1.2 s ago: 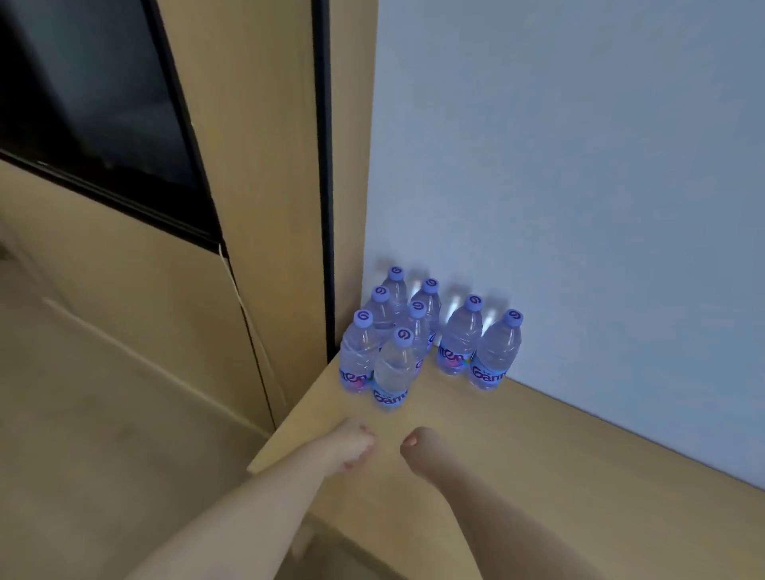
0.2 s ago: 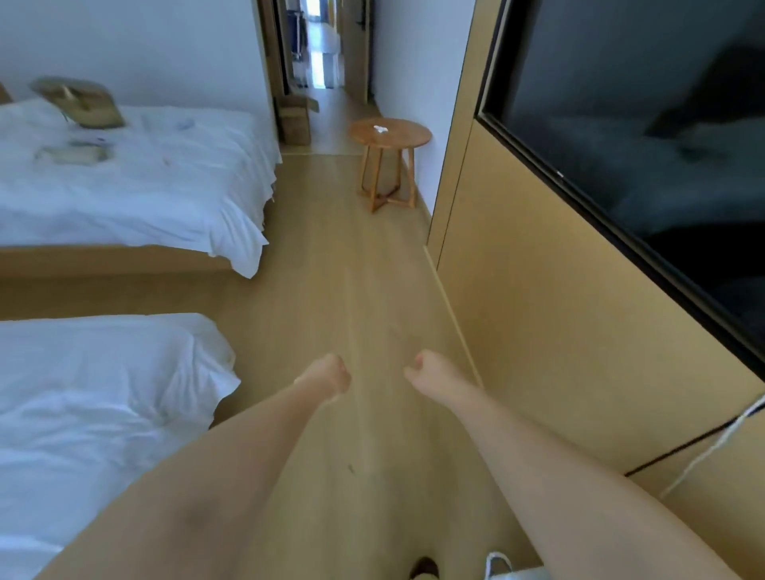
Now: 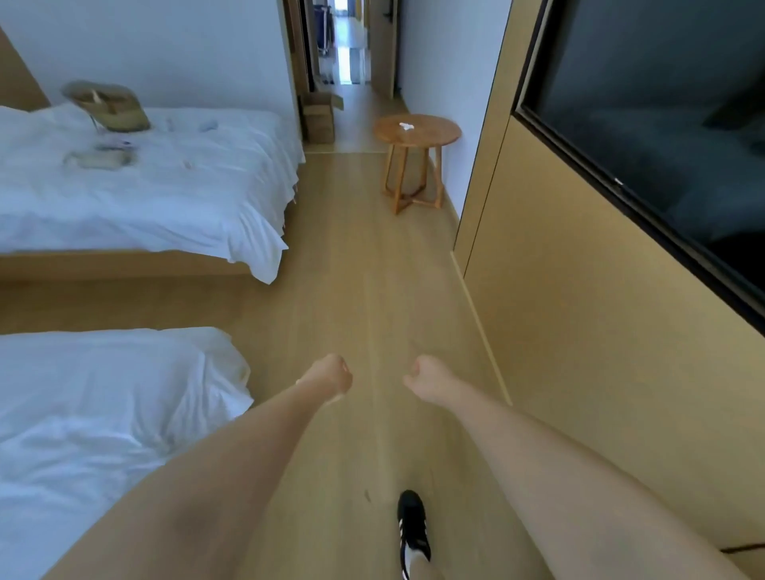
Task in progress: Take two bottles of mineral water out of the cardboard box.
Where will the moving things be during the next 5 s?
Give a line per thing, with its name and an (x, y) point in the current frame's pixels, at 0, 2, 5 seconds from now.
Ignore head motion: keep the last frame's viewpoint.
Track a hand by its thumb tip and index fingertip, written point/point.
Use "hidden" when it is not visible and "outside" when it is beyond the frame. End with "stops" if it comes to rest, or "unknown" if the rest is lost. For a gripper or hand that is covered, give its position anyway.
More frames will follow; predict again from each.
left hand: (339, 369)/(340, 376) (323, 113)/(323, 119) (318, 53)/(318, 48)
right hand: (404, 378)/(414, 385) (353, 111)/(358, 116) (332, 52)/(334, 56)

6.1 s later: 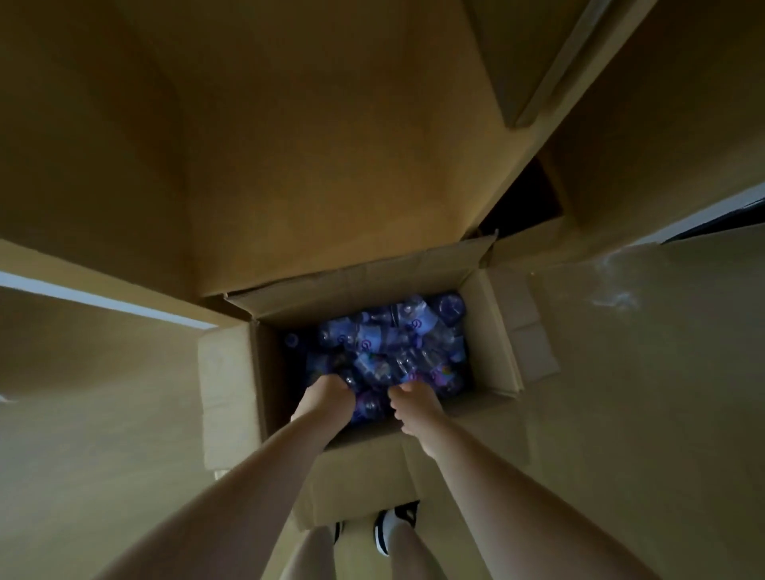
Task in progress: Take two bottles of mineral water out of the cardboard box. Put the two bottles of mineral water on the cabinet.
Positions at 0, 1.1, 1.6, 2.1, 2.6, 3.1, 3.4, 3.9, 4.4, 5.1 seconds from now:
clear water bottle with blue cap: (385, 338) (373, 356) (367, 368) (357, 367) (347, 384) (339, 391) (309, 399) (169, 521) outside hidden
clear water bottle with blue cap: (426, 324) (426, 324) (426, 324) (426, 324) (424, 325) (398, 364) (378, 369) (256, 458) outside hidden
left hand: (342, 389)/(348, 399) (336, 379)/(334, 362) (371, 397)/(359, 372) (373, 376)/(360, 366) (361, 390)/(349, 381) (353, 400)/(341, 388) (325, 407)/(310, 398) (200, 521)/(169, 525) outside unknown
right hand: (391, 393)/(390, 404) (365, 336)/(366, 351) (379, 359)/(359, 369) (375, 337)/(361, 347) (430, 310)/(416, 313) (399, 347)/(387, 359) (361, 370)/(379, 374) (239, 482)/(281, 429) outside unknown

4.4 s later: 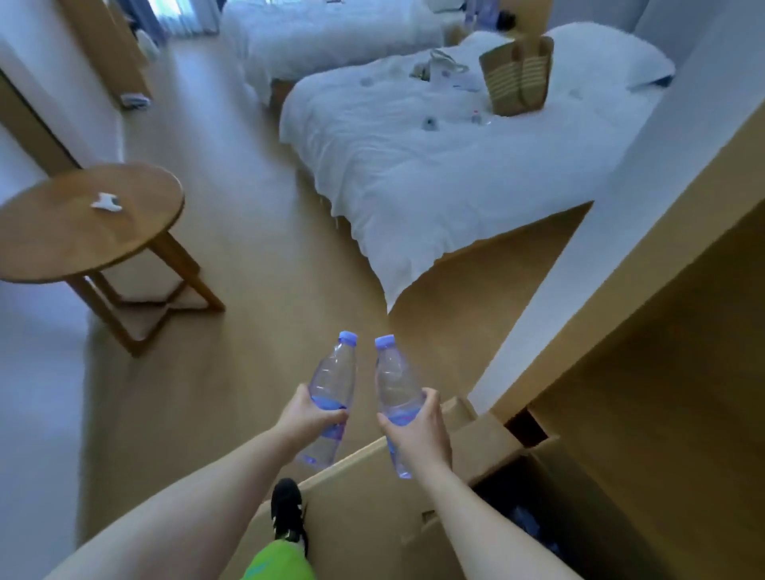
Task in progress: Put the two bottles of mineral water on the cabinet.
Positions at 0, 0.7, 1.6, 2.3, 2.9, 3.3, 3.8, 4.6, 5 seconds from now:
clear water bottle with blue cap: (330, 399) (152, 241) (180, 101) (182, 45) (166, 12) (130, 2) outside outside outside
clear water bottle with blue cap: (400, 404) (211, 224) (223, 84) (213, 34) (191, 3) outside outside outside outside
left hand: (348, 417)/(327, 400) (170, 251)/(143, 244) (195, 103)/(171, 104) (193, 50)/(177, 49) (176, 16)/(161, 15) (139, 5)/(125, 5) outside outside outside
right hand: (378, 412)/(415, 395) (201, 238)/(240, 219) (213, 99)/(238, 87) (207, 42)/(225, 39) (185, 7)/(201, 6) outside outside outside outside

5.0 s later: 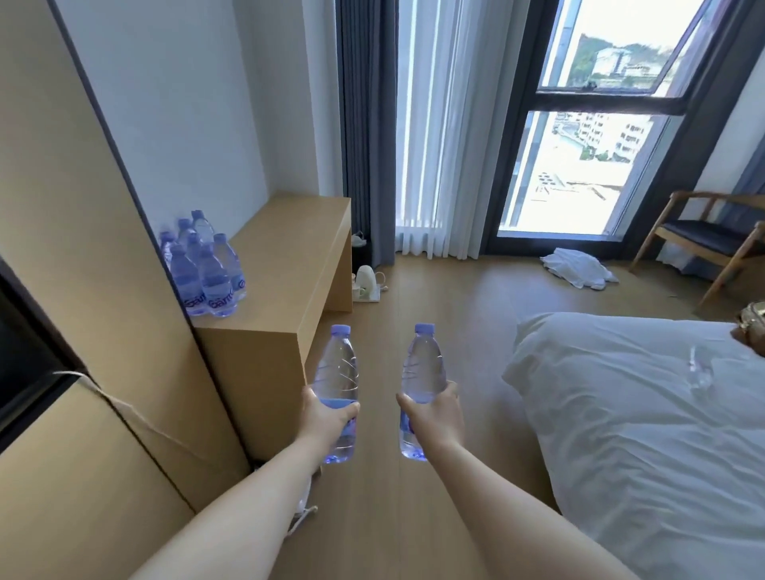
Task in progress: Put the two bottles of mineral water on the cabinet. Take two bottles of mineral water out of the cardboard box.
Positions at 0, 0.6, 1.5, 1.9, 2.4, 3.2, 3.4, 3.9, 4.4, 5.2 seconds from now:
clear water bottle with blue cap: (336, 392) (350, 285) (268, 254) (252, 248) (238, 248) (217, 255) stops
clear water bottle with blue cap: (422, 391) (379, 295) (281, 271) (254, 270) (239, 270) (221, 271) stops
left hand: (358, 404)/(325, 391) (365, 283)/(343, 286) (273, 244)/(263, 253) (263, 238)/(241, 248) (251, 246)/(227, 239) (225, 258)/(225, 251) (226, 256)/(226, 252) (232, 261)/(233, 262) (265, 279)/(265, 273) (348, 372)/(344, 386)
right hand: (401, 394)/(428, 389) (372, 281)/(387, 277) (278, 243)/(285, 246) (262, 239)/(259, 239) (249, 236)/(242, 233) (229, 239)/(224, 234) (230, 240)/(225, 235) (247, 252)/(248, 250) (271, 269)/(272, 271) (315, 342)/(316, 340)

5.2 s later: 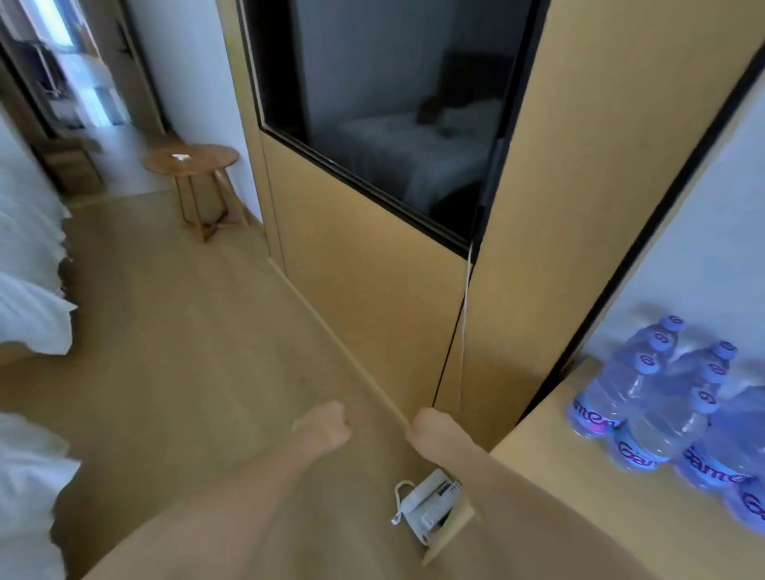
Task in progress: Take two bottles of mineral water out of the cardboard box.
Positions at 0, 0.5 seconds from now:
left hand: (341, 424)/(342, 423) (120, 387)/(120, 392)
right hand: (411, 427)/(417, 437) (212, 361)/(226, 366)

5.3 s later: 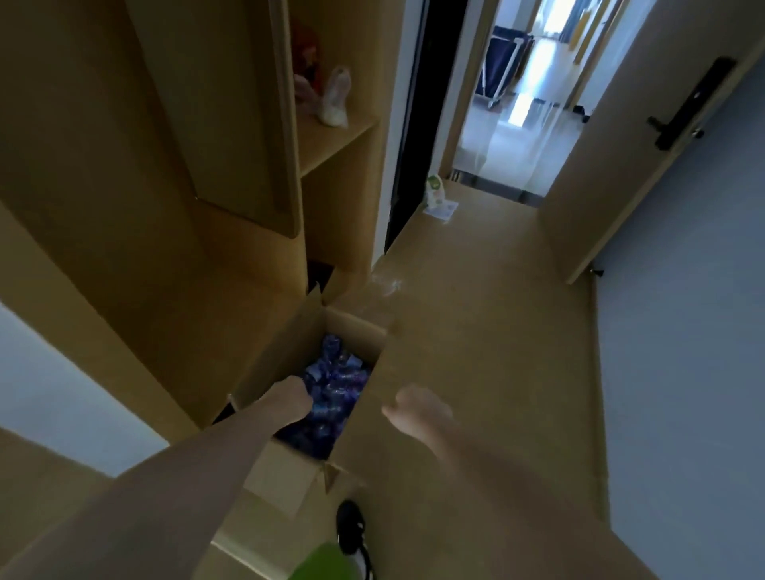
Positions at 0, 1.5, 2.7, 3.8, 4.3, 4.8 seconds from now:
clear water bottle with blue cap: hidden (335, 396) (340, 409) (309, 431) (301, 429) (313, 430)
left hand: (313, 395)/(312, 401) (323, 396)/(329, 400) (320, 419)/(330, 421) (310, 418)/(304, 427) (305, 420)/(301, 423) (315, 416)/(307, 429)
right hand: (383, 401)/(396, 402) (335, 390)/(339, 387) (333, 404)/(335, 401) (317, 395)/(316, 410) (318, 404)/(314, 413) (323, 400)/(325, 400)

